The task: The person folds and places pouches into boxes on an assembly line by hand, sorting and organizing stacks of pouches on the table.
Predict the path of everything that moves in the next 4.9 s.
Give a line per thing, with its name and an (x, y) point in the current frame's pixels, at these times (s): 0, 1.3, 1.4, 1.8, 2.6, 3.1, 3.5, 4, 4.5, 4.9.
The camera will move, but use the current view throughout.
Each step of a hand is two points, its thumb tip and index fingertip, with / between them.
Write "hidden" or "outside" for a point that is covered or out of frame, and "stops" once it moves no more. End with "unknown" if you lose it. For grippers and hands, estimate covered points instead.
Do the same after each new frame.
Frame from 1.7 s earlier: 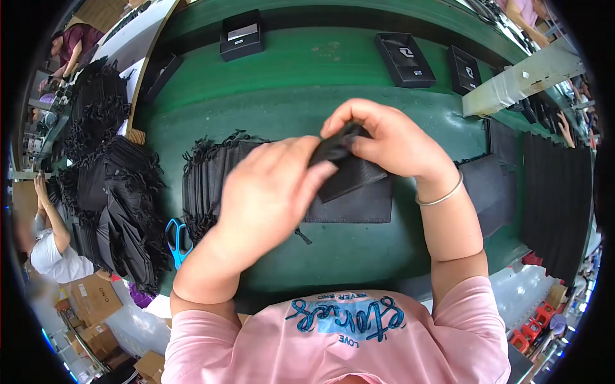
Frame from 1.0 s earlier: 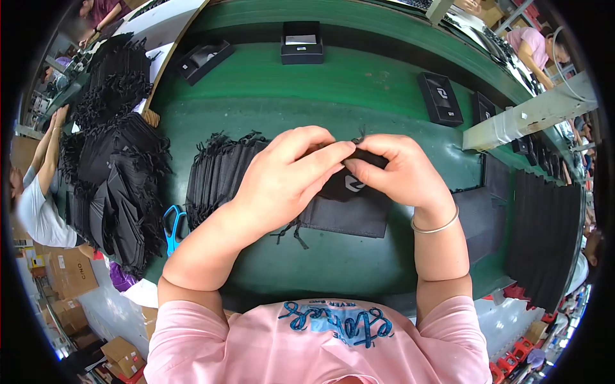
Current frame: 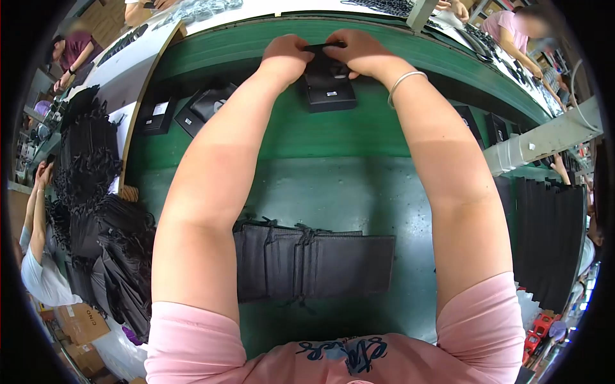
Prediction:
black drawstring pouch: (327, 69) (448, 132) stops
black drawstring pouch: (350, 264) (350, 264) (352, 254) (363, 261) (326, 277) (299, 100) (304, 76) (326, 91) (425, 139) (425, 139)
black drawstring pouch: hidden hidden hidden hidden hidden (339, 255) (339, 255) (339, 255) (339, 255) (333, 239)
left hand: (307, 57)/(307, 51) (297, 278)/(284, 248) (306, 273)/(290, 246) (326, 279)/(321, 248) (313, 271)/(312, 249) (285, 82)/(287, 63) (294, 51)/(295, 45) (313, 79)/(315, 68) (279, 172)/(279, 135) (281, 290)/(255, 248)
right hand: (330, 58)/(332, 57) (349, 243)/(348, 228) (352, 238)/(349, 223) (376, 260)/(363, 249) (340, 261)/(335, 250) (309, 83)/(317, 73) (311, 61)/(314, 56) (335, 83)/(336, 68) (338, 225)/(335, 201) (335, 234)/(334, 214)

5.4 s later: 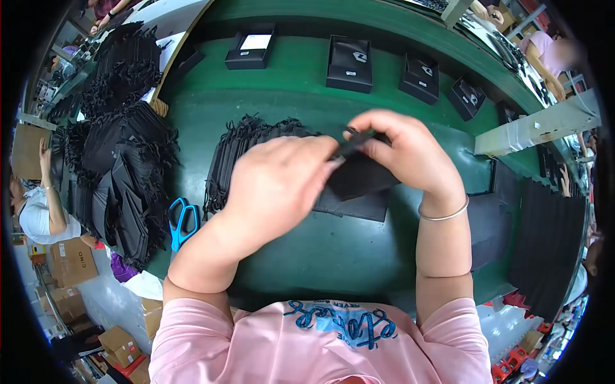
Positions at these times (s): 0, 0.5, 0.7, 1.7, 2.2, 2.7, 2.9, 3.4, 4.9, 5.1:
black drawstring pouch: (360, 168) (337, 145) (342, 147) (325, 48) (346, 55) (344, 49) stops
black drawstring pouch: (354, 205) (354, 205) (354, 205) (354, 205) (354, 205) (354, 181) (358, 176) (363, 124) (274, 43) (285, 46)
left hand: (342, 182)/(340, 147) (323, 149)/(325, 127) (324, 142)/(330, 119) (313, 33)/(313, 28) (334, 35)/(331, 24) (307, 146)/(292, 124) (322, 147)/(303, 124) (331, 157)/(325, 132) (267, 35)/(266, 31) (280, 36)/(277, 31)
right hand: (356, 154)/(348, 138) (355, 147)/(344, 128) (351, 145)/(348, 129) (333, 34)/(336, 25) (362, 62)/(365, 48) (341, 153)/(345, 146) (355, 150)/(352, 141) (339, 115)/(330, 102) (285, 37)/(285, 36) (297, 32)/(298, 30)

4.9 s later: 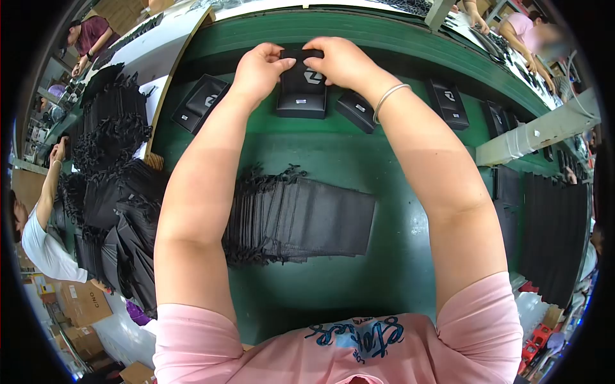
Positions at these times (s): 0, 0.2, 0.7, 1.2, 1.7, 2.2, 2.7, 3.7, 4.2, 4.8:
black drawstring pouch: (303, 75) (314, 77) (339, 87) (426, 112) stops
black drawstring pouch: (332, 219) (332, 219) (332, 219) (332, 219) (345, 209) (355, 202) (329, 191) (240, 57) (268, 72) (291, 85)
left hand: (289, 62)/(285, 57) (302, 63)/(297, 56) (325, 70)/(321, 55) (306, 154)/(304, 118) (293, 192)/(275, 163) (348, 219)/(350, 200) (321, 191)/(315, 165) (226, 49)/(230, 40) (253, 60)/(252, 54) (283, 67)/(279, 54)
right hand: (313, 66)/(311, 64) (325, 58)/(324, 54) (351, 73)/(353, 65) (331, 188)/(344, 171) (342, 192)/(346, 178) (342, 176)/(342, 167) (342, 187)/(337, 174) (250, 47)/(253, 39) (276, 52)/(276, 43) (307, 71)/(309, 59)

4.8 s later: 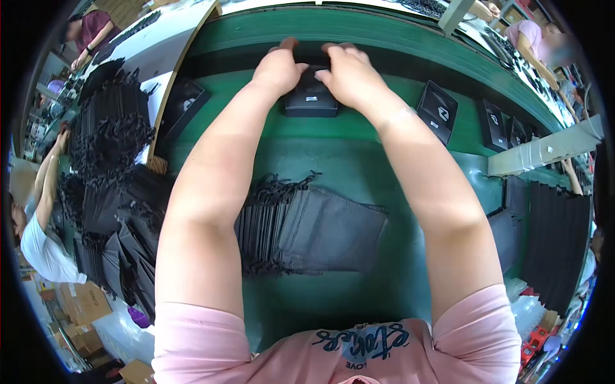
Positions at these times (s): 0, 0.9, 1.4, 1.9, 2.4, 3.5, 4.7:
black drawstring pouch: (309, 84) (394, 119) (394, 119) (394, 119) (394, 119) (394, 119) hidden
black drawstring pouch: (336, 230) (365, 190) (395, 207) (358, 199) stops
stack of black pouches: hidden (147, 274) (147, 274) (147, 274) (147, 274) (140, 262) (284, 286)
left hand: (300, 64)/(295, 50) (340, 221)/(327, 183) (386, 234)/(378, 220) (212, 309)/(183, 296) (156, 304)/(135, 291) (136, 288)/(125, 278) (253, 322)/(260, 316)
right hand: (328, 70)/(330, 58) (396, 214)/(397, 202) (395, 201)/(389, 190) (381, 196)/(375, 158) (295, 282)/(268, 255) (124, 247)/(113, 220) (348, 303)/(348, 269)

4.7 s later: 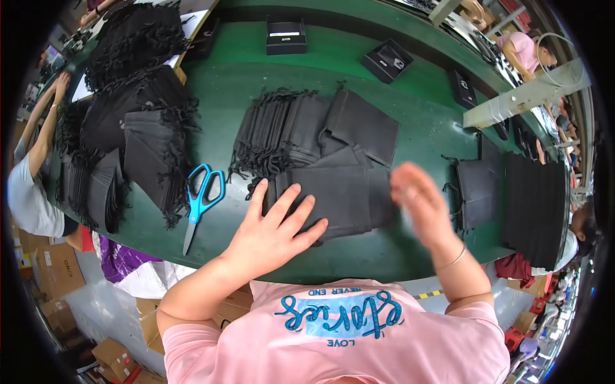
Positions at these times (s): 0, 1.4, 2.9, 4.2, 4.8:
black drawstring pouch: (362, 127) (397, 93) (402, 60) (453, 79) (453, 79)
black drawstring pouch: hidden (372, 132) (372, 132) (380, 111) (405, 93)
stack of black pouches: (327, 200) (352, 199) stops
left hand: (301, 234)/(317, 219) (382, 98)/(389, 75) (394, 39)/(393, 30) (354, 121)/(342, 78) (366, 107)/(368, 87)
right hand: (405, 195)/(403, 167) (414, 94)/(410, 82) (413, 47)/(412, 38) (382, 107)/(378, 89) (393, 102)/(387, 92)

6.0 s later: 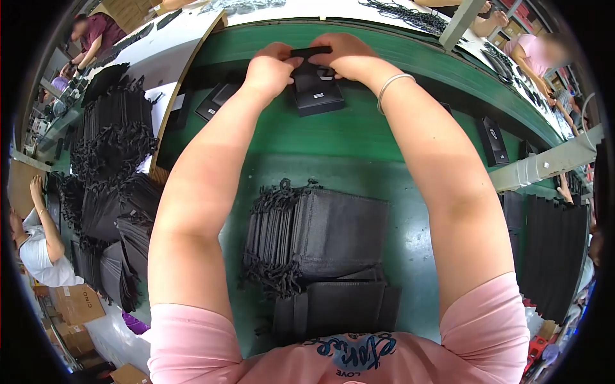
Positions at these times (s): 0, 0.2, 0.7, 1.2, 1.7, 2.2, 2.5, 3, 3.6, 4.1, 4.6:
black drawstring pouch: (312, 71) (322, 84) (349, 98) (457, 143) stops
black drawstring pouch: (341, 228) (341, 228) (341, 228) (340, 201) (380, 193) (361, 173) (363, 185) (355, 125) (330, 87) (346, 102) (376, 105)
left hand: (297, 61)/(294, 56) (302, 67)/(301, 61) (329, 82)/(329, 64) (332, 203)/(310, 173) (373, 217)/(380, 195) (362, 200)/(368, 155) (354, 191)/(381, 176) (338, 119)/(341, 104) (314, 62)/(313, 56) (326, 84)/(327, 69) (347, 92)/(344, 76)
right hand: (317, 61)/(315, 56) (326, 62)/(324, 56) (360, 79)/(363, 67) (367, 206)/(366, 194) (377, 182)/(373, 176) (386, 183)/(383, 174) (383, 184)/(382, 175) (375, 124)/(375, 110) (337, 66)/(336, 66) (350, 84)/(351, 76) (375, 139)/(376, 122)

